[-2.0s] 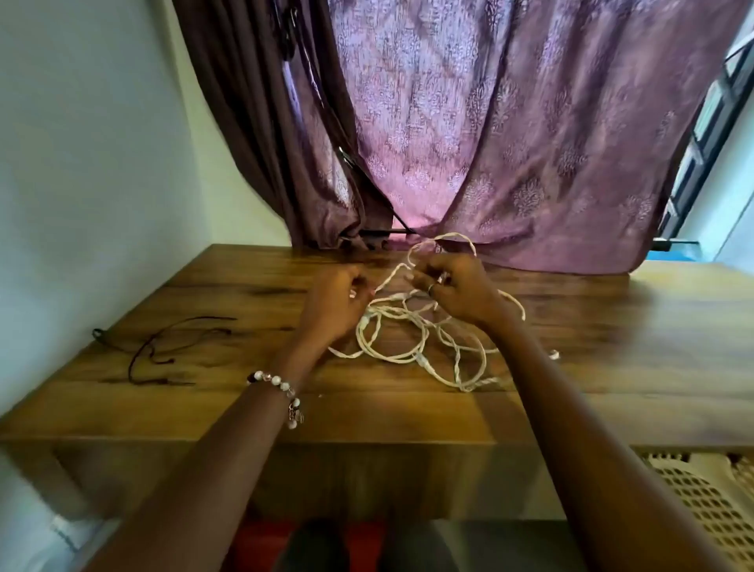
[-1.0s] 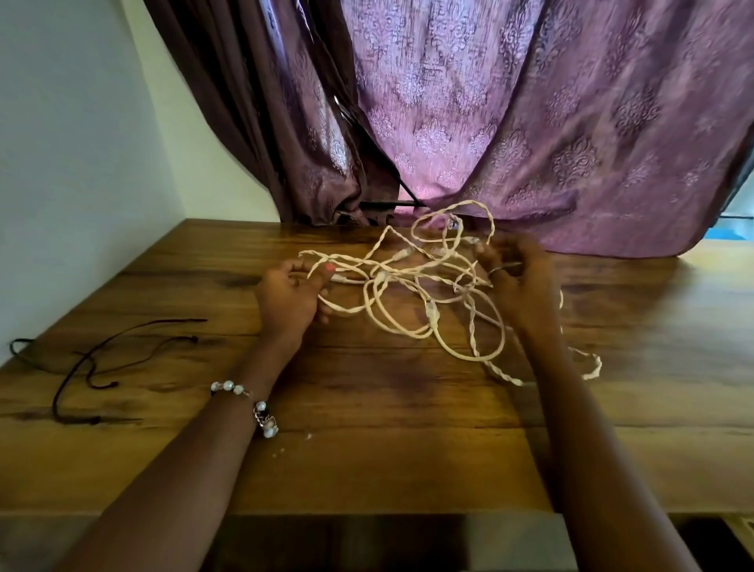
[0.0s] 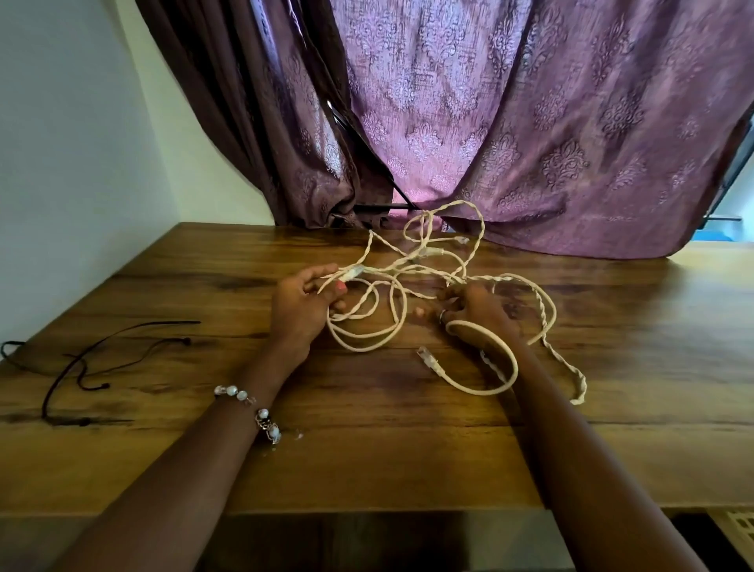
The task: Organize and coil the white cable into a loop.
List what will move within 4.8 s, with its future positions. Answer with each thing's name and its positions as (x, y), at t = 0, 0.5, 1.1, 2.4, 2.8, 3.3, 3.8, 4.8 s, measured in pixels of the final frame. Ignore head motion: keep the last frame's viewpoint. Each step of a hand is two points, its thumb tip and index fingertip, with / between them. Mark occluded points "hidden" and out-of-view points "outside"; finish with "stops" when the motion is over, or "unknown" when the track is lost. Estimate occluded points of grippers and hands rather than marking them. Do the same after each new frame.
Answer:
white twisted cable: (375, 289) (368, 287) (412, 284) (401, 240) (394, 308) (401, 313) (411, 323) (448, 262)
tangle of spare white cables: (501, 313) (498, 312) (519, 309) (557, 320) (554, 314) (547, 318) (608, 327) (613, 325)
left hand: (344, 287)/(337, 267) (324, 267)/(320, 251) (422, 285)/(416, 276) (288, 196)/(300, 177) (313, 209)/(325, 213) (302, 216)/(317, 221) (308, 217)/(325, 224) (464, 284)/(446, 293)
right hand: (424, 313)/(435, 302) (460, 289)/(460, 285) (439, 293)/(443, 284) (497, 261)/(482, 244) (448, 291)/(464, 267) (513, 261)/(504, 264) (588, 284)/(584, 273) (472, 208)/(474, 208)

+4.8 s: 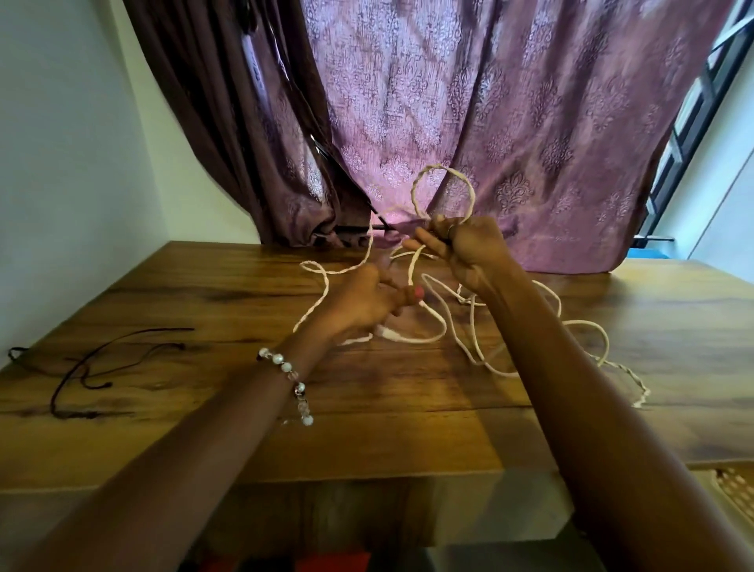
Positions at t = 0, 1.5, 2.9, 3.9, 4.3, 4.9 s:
white twisted cable: (412, 274) (343, 291) (321, 279) (308, 288) (317, 285) (324, 275)
tangle of spare white cables: (548, 324) (512, 304) stops
left hand: (424, 291)/(411, 299) (314, 293)/(308, 291) (309, 253)/(317, 268) (254, 226)/(278, 223) (330, 266)/(338, 277) (302, 239)/(298, 263)
right hand: (432, 229)/(432, 229) (355, 294)/(349, 289) (321, 279)/(313, 272) (348, 296)/(329, 281) (326, 285)/(325, 273) (343, 288)/(341, 258)

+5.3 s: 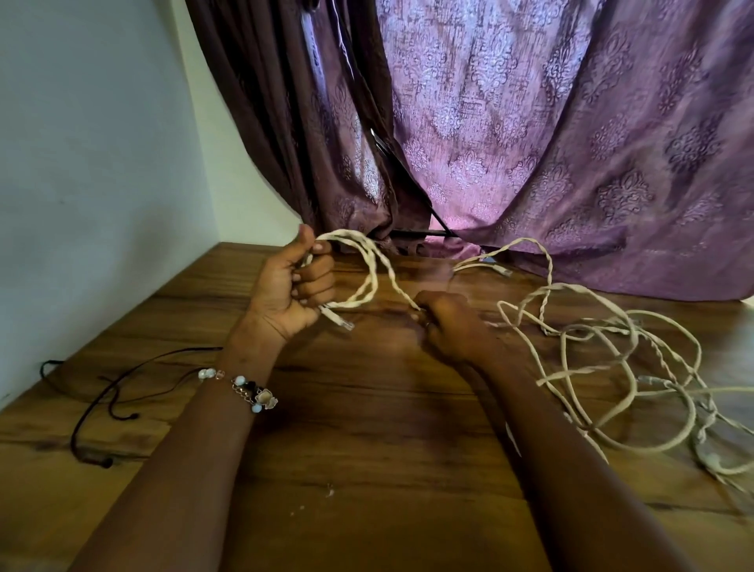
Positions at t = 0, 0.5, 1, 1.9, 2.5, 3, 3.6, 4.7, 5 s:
white twisted cable: (368, 274) (337, 297) (385, 305) (381, 316) (331, 297) (384, 301) (378, 289) (401, 288) (401, 285)
left hand: (313, 226)/(322, 252) (294, 230)/(298, 251) (380, 265)/(398, 302) (373, 263)/(372, 295) (305, 254)/(310, 262) (391, 272)/(401, 304) (347, 245)/(352, 271) (375, 252)/(381, 283) (374, 249)/(377, 280)
right hand: (413, 315)/(414, 320) (391, 321)/(378, 325) (401, 277)/(410, 271) (397, 295)/(391, 280) (417, 333)/(399, 332) (402, 291)/(416, 280) (456, 295)/(452, 269) (484, 258)/(477, 241) (497, 267)/(493, 249)

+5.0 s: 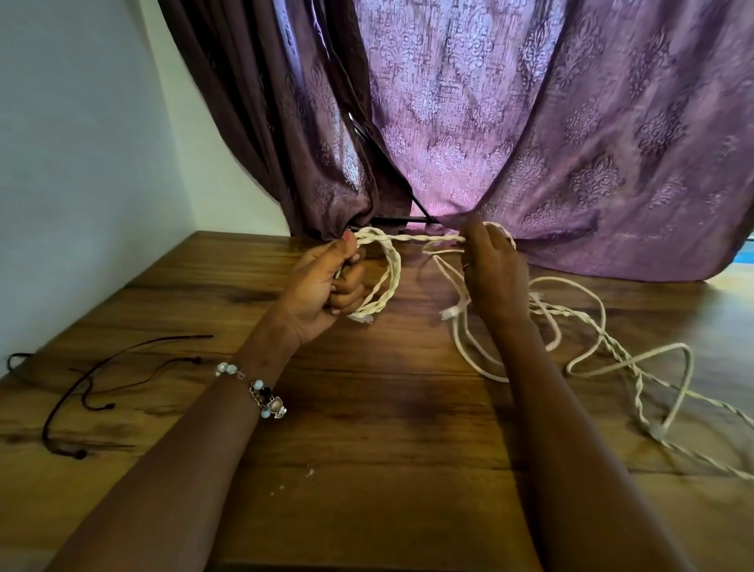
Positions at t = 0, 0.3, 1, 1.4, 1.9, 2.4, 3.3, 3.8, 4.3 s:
white twisted cable: (379, 269) (376, 267) (363, 258) (365, 258) (329, 246) (307, 258) (356, 279) (362, 315) (371, 298)
left hand: (350, 233)/(354, 264) (347, 232)/(351, 263) (328, 223)/(335, 253) (333, 220)/(335, 254) (274, 210)/(301, 231) (264, 220)/(276, 233) (331, 234)/(350, 255) (347, 235)/(375, 292) (353, 236)/(368, 273)
right hand: (473, 250)/(470, 232) (480, 266)/(461, 247) (461, 250)/(462, 194) (435, 237)/(453, 230) (404, 280)/(406, 231) (367, 286)/(357, 273) (367, 259)/(392, 236) (383, 272)/(372, 262) (393, 272)/(388, 261)

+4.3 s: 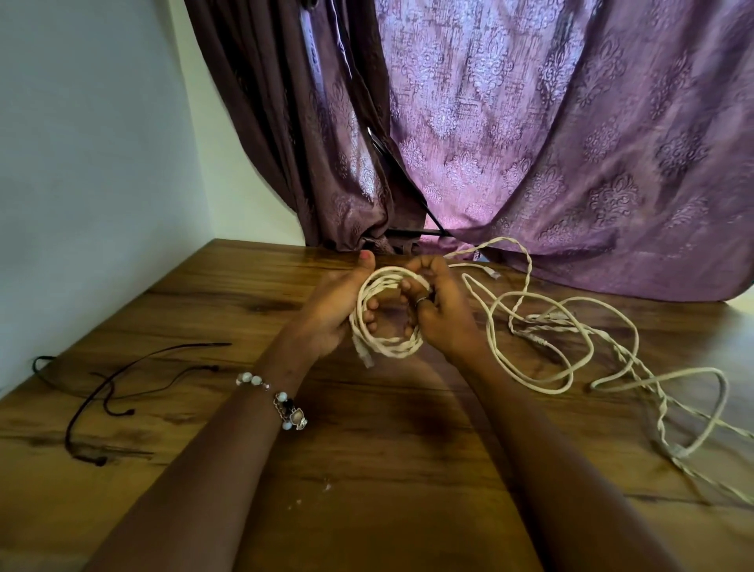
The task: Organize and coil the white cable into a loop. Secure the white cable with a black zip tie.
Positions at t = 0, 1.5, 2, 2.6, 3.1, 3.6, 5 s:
white twisted cable: (389, 311) (386, 323) (359, 350) (358, 352) (383, 337) (388, 329) (368, 351)
black zip tie: (118, 372) (118, 372) (160, 355) (160, 320) (277, 245) (345, 305) (345, 299)
left hand: (373, 249)/(386, 287) (366, 267)/(378, 290) (180, 333)/(177, 330) (210, 292)/(197, 298) (287, 217)/(288, 229) (344, 255)/(349, 257) (327, 284)/(326, 280)
right hand: (410, 285)/(406, 275) (401, 277)/(389, 296) (383, 299)/(375, 324) (382, 302)/(374, 321) (407, 290)/(398, 315) (411, 287)/(403, 308) (395, 328)/(369, 313)

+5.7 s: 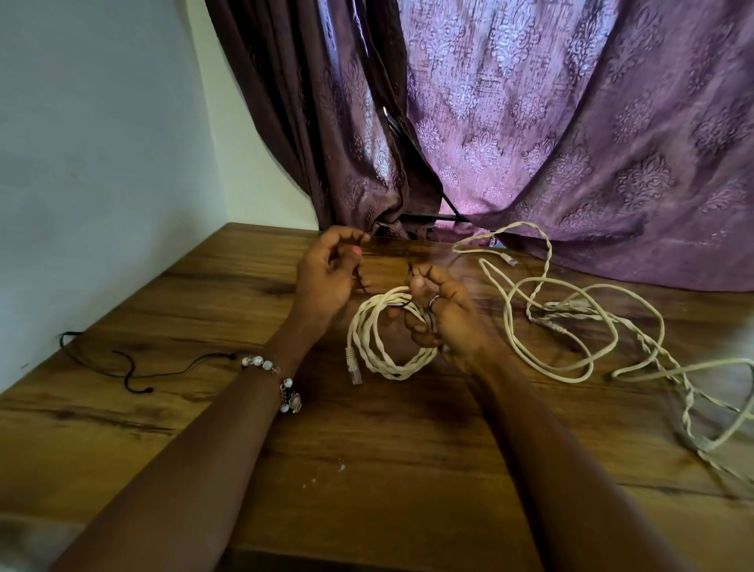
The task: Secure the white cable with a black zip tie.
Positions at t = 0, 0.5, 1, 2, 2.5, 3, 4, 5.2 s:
white twisted cable: (391, 335) (405, 331) (413, 342) (413, 320) (413, 321) (414, 321) (411, 324) (410, 334)
black zip tie: (371, 292) (408, 294) (413, 277) (422, 304) (422, 304) (422, 305) (422, 312) (424, 316)
left hand: (353, 251)/(364, 241) (390, 263)/(406, 268) (417, 277)/(422, 301) (403, 267)/(413, 256) unknown
right hand: (411, 280)/(411, 284) (425, 274)/(419, 277) (426, 272)/(424, 277) (427, 270)/(427, 259) unknown

